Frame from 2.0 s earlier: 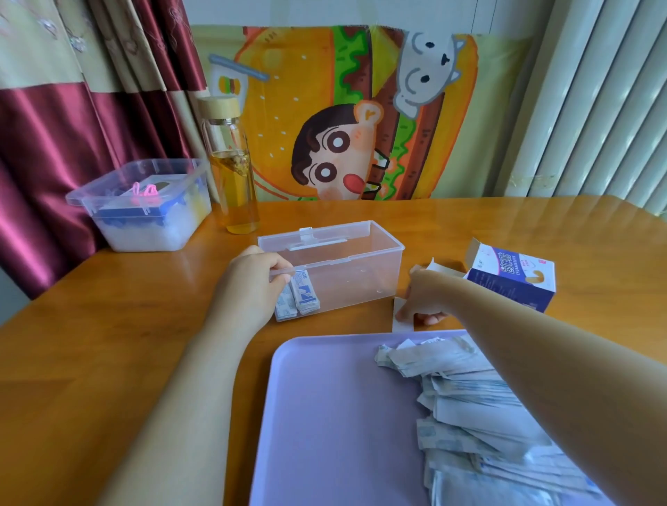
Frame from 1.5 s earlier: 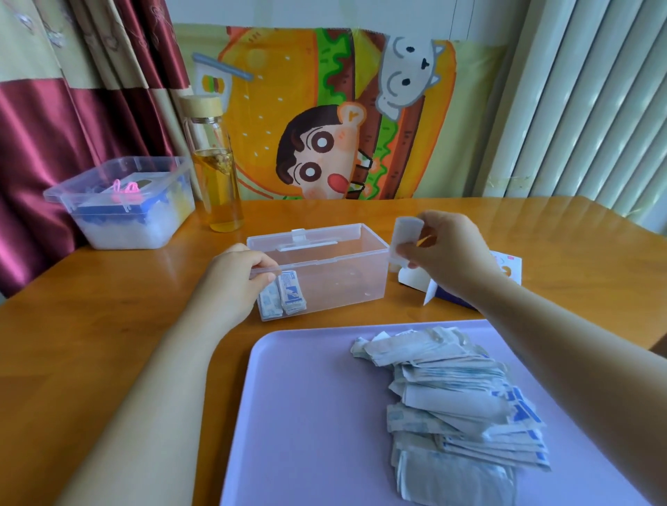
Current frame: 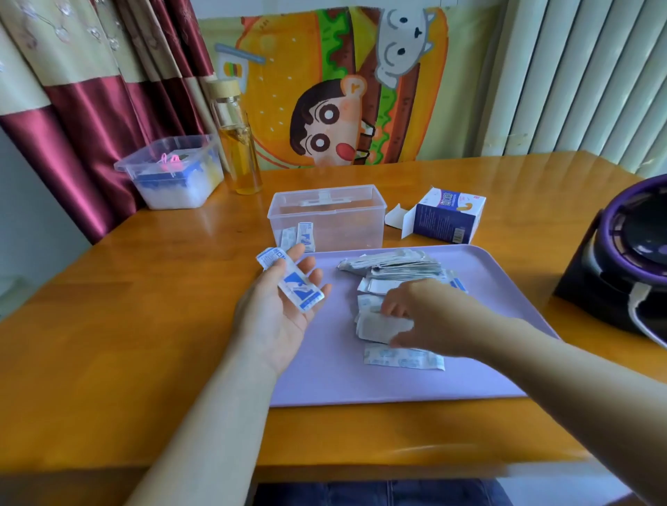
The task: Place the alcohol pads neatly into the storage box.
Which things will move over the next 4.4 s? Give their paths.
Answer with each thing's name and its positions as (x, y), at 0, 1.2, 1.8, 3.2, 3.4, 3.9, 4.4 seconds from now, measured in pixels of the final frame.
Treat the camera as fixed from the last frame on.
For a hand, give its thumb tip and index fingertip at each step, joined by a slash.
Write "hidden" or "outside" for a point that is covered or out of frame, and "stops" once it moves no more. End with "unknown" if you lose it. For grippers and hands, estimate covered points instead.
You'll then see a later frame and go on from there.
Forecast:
stack of blue-and-white pad packets: (292, 280) (318, 302) (310, 294) (264, 312) (289, 314) (310, 323) (256, 310)
thin stack of pale pad packets: hidden (337, 288) (342, 299) (312, 326) stops
left hand: (287, 255)/(309, 242) (324, 290)/(341, 285) (324, 290)/(325, 284) (272, 279)/(282, 273) (290, 276)/(299, 275) (298, 274)/(328, 287) (244, 275)/(271, 273)
right hand: (385, 337)/(380, 311) (334, 298)/(328, 296) (324, 299)/(322, 299) (353, 323)/(349, 313) (386, 363)/(377, 340) (348, 304)/(357, 311) (320, 285)/(321, 276)

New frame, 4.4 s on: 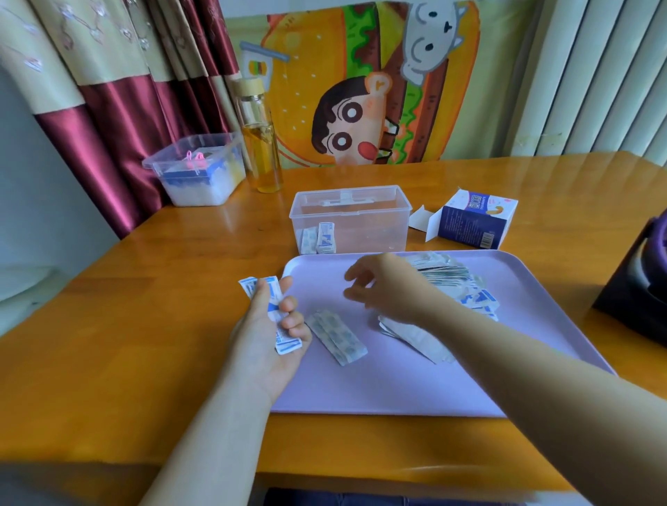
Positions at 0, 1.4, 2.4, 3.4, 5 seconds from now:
stack of blue-and-white pad packets: (276, 313) (328, 309) (275, 306) (310, 308) hidden
left hand: (265, 277)/(293, 276) (364, 301)/(366, 292) (302, 297)/(306, 287) (344, 307)/(340, 314) unknown
right hand: (342, 290)/(343, 280) (371, 311)/(352, 310) (351, 326)/(368, 327) (346, 309)/(356, 317) unknown

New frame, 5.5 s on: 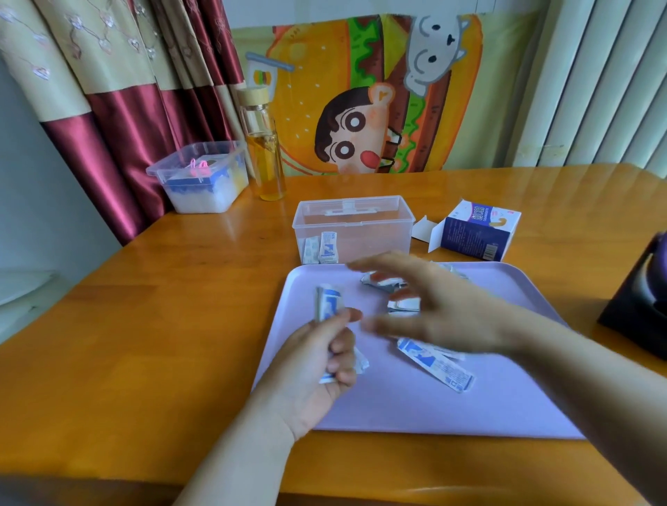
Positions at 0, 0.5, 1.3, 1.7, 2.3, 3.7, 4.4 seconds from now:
stack of blue-and-white pad packets: (328, 323) (315, 326) (307, 330) (305, 328) (282, 323) (289, 332) (312, 322)
thin stack of pale pad packets: (357, 359) (357, 359) (357, 359) (357, 359) (329, 354) (328, 355) (351, 353)
left hand: (350, 310)/(359, 318) (328, 292)/(339, 312) (328, 297)/(343, 307) (314, 297)/(337, 295) (296, 294)/(300, 289) (305, 305)/(307, 300) (328, 323)/(311, 348)
right hand: (357, 325)/(341, 270) (422, 370)/(419, 340) (391, 344)/(400, 357) (350, 291)/(346, 287) (329, 348)/(339, 336) (327, 353)/(343, 338) (352, 351)/(353, 343)

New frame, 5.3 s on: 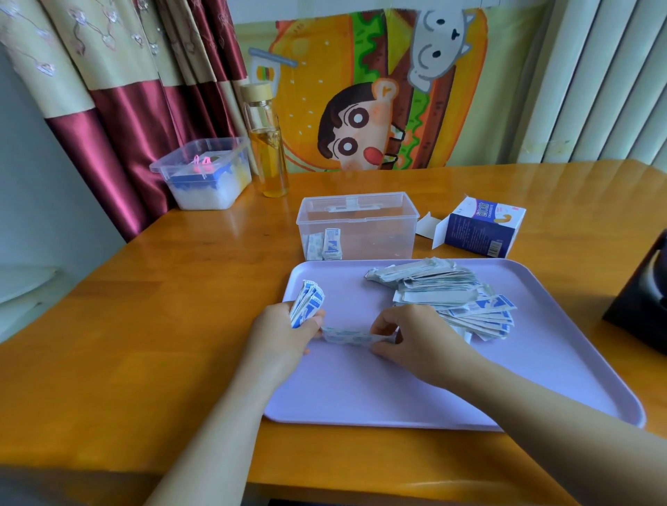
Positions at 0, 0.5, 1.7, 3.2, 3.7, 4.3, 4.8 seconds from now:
stack of blue-and-white pad packets: (306, 305) (313, 295) (288, 206) (298, 199) (305, 193) (310, 183) (360, 241)
thin stack of pale pad packets: (356, 337) (355, 306) (314, 227) (312, 246) stops
left hand: (319, 312)/(322, 310) (331, 305)/(330, 303) (301, 203)/(295, 211) (320, 188)/(328, 192) (318, 187)/(328, 186) (321, 180)/(327, 187) (308, 225)/(318, 216)
right hand: (369, 336)/(368, 334) (367, 301)/(365, 305) (318, 214)/(317, 211) (300, 167)/(284, 162) (307, 159)/(291, 154) (304, 175)/(306, 173) (354, 226)/(359, 226)

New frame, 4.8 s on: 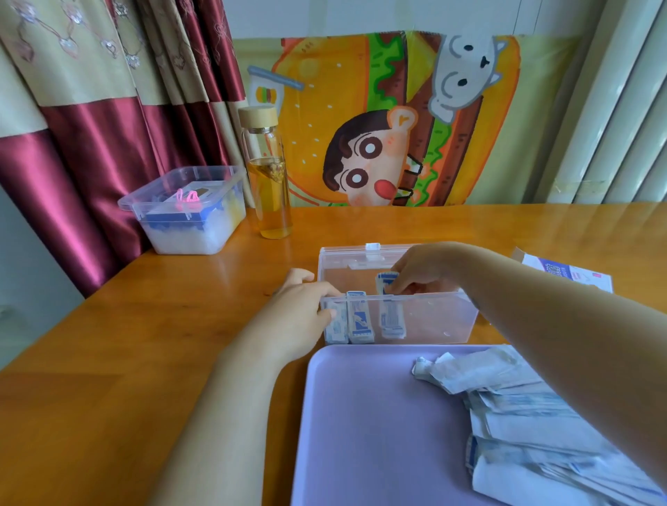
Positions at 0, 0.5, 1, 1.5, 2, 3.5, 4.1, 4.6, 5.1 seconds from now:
stack of blue-and-white pad packets: (391, 307) (392, 318) (383, 319) stops
small bunch of blue-and-white pad packets: hidden hidden hidden hidden hidden hidden (497, 437) (466, 441) (386, 440)
bunch of pale pad packets: hidden hidden hidden hidden hidden (425, 334) outside (442, 505) (286, 471)
left hand: (334, 300)/(345, 283) (333, 301)/(346, 294) (334, 301)/(348, 304) (333, 298)/(346, 291) (399, 294)/(417, 283) (439, 357)/(415, 362) (532, 493)/outside (466, 461)/(488, 452) (299, 440)/(300, 411)
right hand: (387, 291)/(389, 287) (388, 295)/(396, 291) (385, 317)/(390, 309) (405, 256)/(395, 264) (494, 405)/(460, 345) outside/(492, 440) (491, 432)/(500, 410) (477, 432)/(486, 438) (378, 425)/(391, 403)

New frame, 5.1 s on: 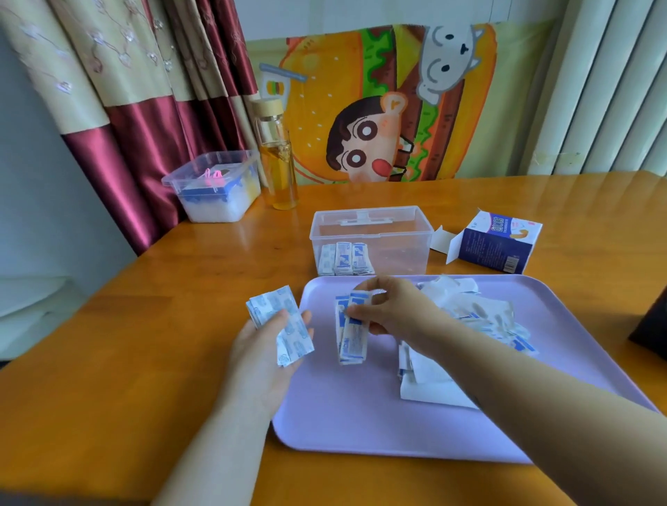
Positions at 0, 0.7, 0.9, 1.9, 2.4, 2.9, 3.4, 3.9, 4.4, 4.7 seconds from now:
small bunch of blue-and-white pad packets: (352, 328) hidden hidden (330, 361) stops
bunch of pale pad packets: (281, 324) (354, 332) (357, 329) (389, 300) (383, 304) (393, 307) (402, 257) (404, 187) (405, 247) (406, 259)
left hand: (289, 308)/(290, 293) (357, 322)/(367, 306) (350, 313)/(369, 306) (332, 321)/(328, 292) (385, 306)/(402, 314) (408, 336)/(420, 347) (413, 266)/(415, 281) (408, 174)/(408, 182) (398, 241)/(408, 243) (401, 253)/(404, 253)
right hand: (342, 308)/(353, 298) (359, 318)/(372, 322) (361, 314)/(372, 316) (392, 290)/(394, 291) (380, 301)/(375, 296) (402, 290)/(388, 270) (410, 243)/(393, 238) (411, 158)/(406, 149) (405, 208)/(396, 200) (412, 209)/(404, 206)

